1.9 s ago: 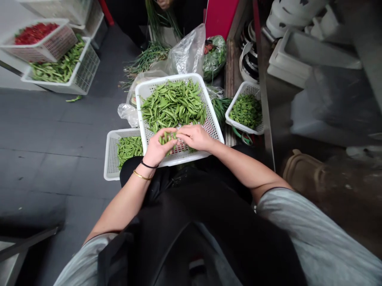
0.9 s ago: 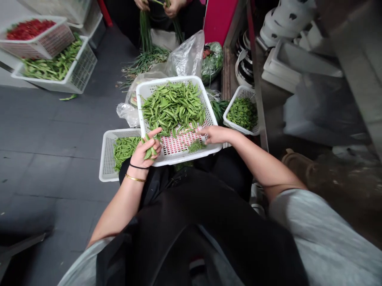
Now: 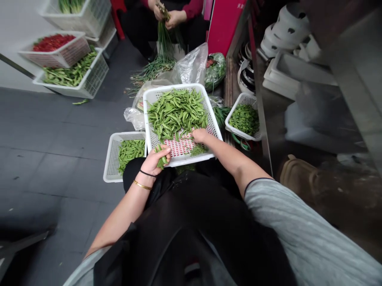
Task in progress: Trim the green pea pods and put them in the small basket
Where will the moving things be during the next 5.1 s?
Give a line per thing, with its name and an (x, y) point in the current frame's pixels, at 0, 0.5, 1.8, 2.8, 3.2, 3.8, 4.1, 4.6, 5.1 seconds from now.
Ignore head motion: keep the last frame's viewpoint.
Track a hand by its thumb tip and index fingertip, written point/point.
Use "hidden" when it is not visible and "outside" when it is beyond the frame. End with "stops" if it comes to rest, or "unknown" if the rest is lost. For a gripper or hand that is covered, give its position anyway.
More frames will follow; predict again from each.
bunch of green pea pods: (161, 158) (168, 149) (168, 150) (172, 159) (168, 163) (150, 150) (154, 149) (169, 149) (167, 160)
green pea pod: hidden hidden hidden hidden hidden hidden hidden (180, 147) (178, 155)
left hand: (172, 149)/(169, 151) (180, 141)/(173, 144) (174, 145)/(171, 144) (183, 153)/(180, 155) (179, 158)/(180, 162) (155, 140)/(158, 143) (154, 138)/(159, 143) (179, 146)/(176, 145) (176, 151)/(173, 152)
right hand: (194, 139)/(194, 136) (183, 145)/(182, 145) (185, 150)/(188, 153) (182, 165)/(184, 166) (189, 151)/(188, 143) (193, 150)/(196, 151) (191, 134)/(194, 132) (182, 152)/(186, 152) (181, 160)/(186, 160)

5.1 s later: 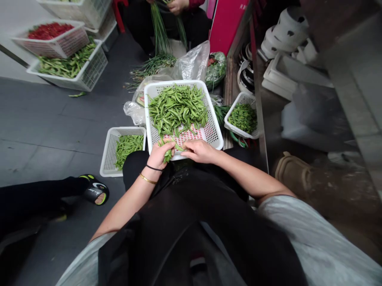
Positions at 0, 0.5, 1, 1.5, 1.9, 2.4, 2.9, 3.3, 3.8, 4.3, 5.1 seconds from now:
bunch of green pea pods: hidden hidden hidden hidden hidden hidden (178, 143) (177, 135) (176, 138) (163, 141) (176, 158)
green pea pod: (178, 148) (177, 155) hidden hidden hidden hidden hidden hidden hidden hidden hidden
left hand: (177, 143)/(174, 144) (178, 153)/(179, 153) (182, 156)/(178, 154) (125, 138)/(118, 139) (145, 132)/(145, 132) (184, 142)/(181, 142) (180, 137)/(179, 139) (174, 131)/(173, 131) (181, 138)/(178, 138) (170, 132)/(171, 136) (184, 149)/(184, 154)
right hand: (181, 153)/(186, 153) (195, 133)/(195, 136) (178, 148)/(184, 155) (194, 132)/(196, 132) (188, 135)/(192, 139) (188, 137)/(184, 135) (179, 133)/(181, 136) (187, 138)/(186, 134) (183, 136)/(186, 142) (186, 127)/(187, 133) (186, 145)/(188, 151)

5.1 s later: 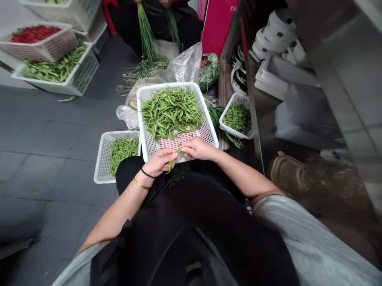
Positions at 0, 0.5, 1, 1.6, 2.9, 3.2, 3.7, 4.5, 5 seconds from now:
bunch of green pea pods: (171, 164) (160, 145) (168, 153) (150, 150) (163, 157) (166, 159) (151, 149) (169, 158) (158, 152)
green pea pod: hidden hidden hidden hidden (172, 166) (170, 160) (167, 150) hidden hidden
left hand: (179, 154)/(179, 159) (165, 143)/(164, 146) (180, 158)/(174, 161) (160, 144)/(159, 141) (174, 155)/(175, 157) (174, 151)/(175, 155) (164, 143)/(163, 147) (173, 145)/(176, 158) (166, 142)/(169, 151)
right hand: (181, 150)/(184, 156) (188, 141)/(190, 143) (174, 150)/(179, 155) (184, 120)/(189, 123) (178, 147)/(180, 149) (176, 149)/(179, 151) (174, 153)/(177, 156) (173, 143)/(173, 148) (166, 144)/(173, 152)

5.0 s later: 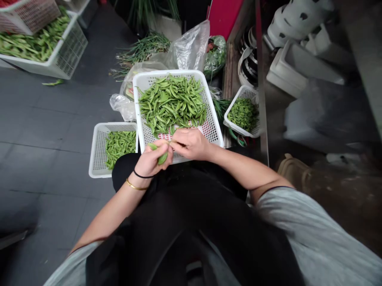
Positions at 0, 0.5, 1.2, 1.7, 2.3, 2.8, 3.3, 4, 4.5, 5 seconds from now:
bunch of green pea pods: (161, 155) (152, 155) (157, 155) (161, 163) (151, 155) (167, 166) (143, 150) (168, 162) (160, 160) (166, 168)
green pea pod: hidden hidden (170, 146) (179, 163) (170, 153) hidden hidden hidden hidden hidden
left hand: (170, 144)/(172, 153) (158, 147)/(157, 145) (170, 143)/(172, 140) (179, 159)/(177, 158) (167, 154)/(165, 152) (181, 175)/(175, 175) (146, 141)/(148, 141) (181, 153)/(178, 156) (170, 148)/(168, 152) (178, 160)/(181, 158)
right hand: (169, 147)/(176, 154) (184, 129)/(186, 132) (175, 157)/(176, 161) (178, 150)/(180, 152) (179, 153)/(181, 154) (179, 164)/(183, 167) (187, 146)/(187, 141) (179, 166)/(183, 168) (178, 161)/(176, 158) (191, 149)/(190, 150)

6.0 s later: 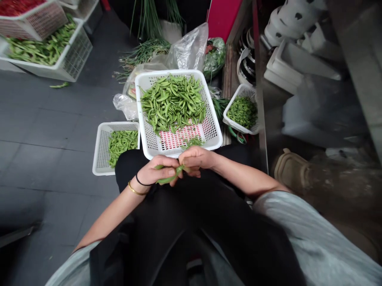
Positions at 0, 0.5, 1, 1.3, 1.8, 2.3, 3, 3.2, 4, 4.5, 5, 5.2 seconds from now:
bunch of green pea pods: (168, 174) (161, 156) (162, 160) (168, 161) (141, 147) (151, 149) (160, 148) (160, 151) (152, 145) (176, 165) (138, 142) (143, 142)
left hand: (176, 174)/(179, 176) (166, 145)/(172, 153) (165, 148)/(172, 154) (171, 148)/(174, 154) (136, 131)/(143, 139) (161, 142)/(156, 146) (173, 137)/(168, 144) (173, 139)/(169, 144) (164, 137)/(161, 140) (177, 166)/(175, 166) (141, 129)/(140, 135) (146, 132)/(148, 137)
right hand: (182, 162)/(186, 171) (168, 141)/(173, 148) (171, 147)/(176, 153) (175, 146)/(179, 153) (186, 156)/(184, 160) (190, 126)/(191, 123) (177, 148)/(178, 145) (181, 148)/(180, 146) (195, 133)/(194, 130) (181, 158)/(186, 158) (194, 146)/(191, 140) (186, 128)/(191, 127)

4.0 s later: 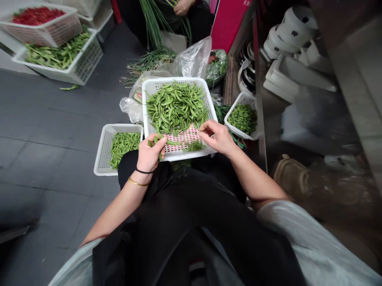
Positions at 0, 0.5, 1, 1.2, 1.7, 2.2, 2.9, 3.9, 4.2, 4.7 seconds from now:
bunch of green pea pods: (156, 145) (178, 165) (144, 142) (149, 142) (153, 151) (165, 154) (169, 157) (153, 152) (156, 152) (154, 144)
green pea pod: hidden hidden hidden hidden hidden (188, 133) (177, 148) (168, 150) (175, 150) (166, 144)
left hand: (169, 138)/(165, 141) (179, 166)/(178, 166) (148, 129)/(146, 135) (152, 133)/(154, 137) (162, 145)/(160, 144) (178, 147)/(177, 147) (183, 155)/(179, 152) (165, 143)/(158, 145) (171, 151)/(165, 150) (162, 138)/(158, 140)
right hand: (197, 135)/(197, 133) (183, 159)/(188, 159) (196, 149)/(193, 143) (188, 132)/(193, 131) (192, 132)/(190, 130) (194, 132)/(196, 136) (180, 147)/(184, 150) (194, 147)/(193, 141) (180, 152)/(183, 157) (188, 140)/(188, 145)

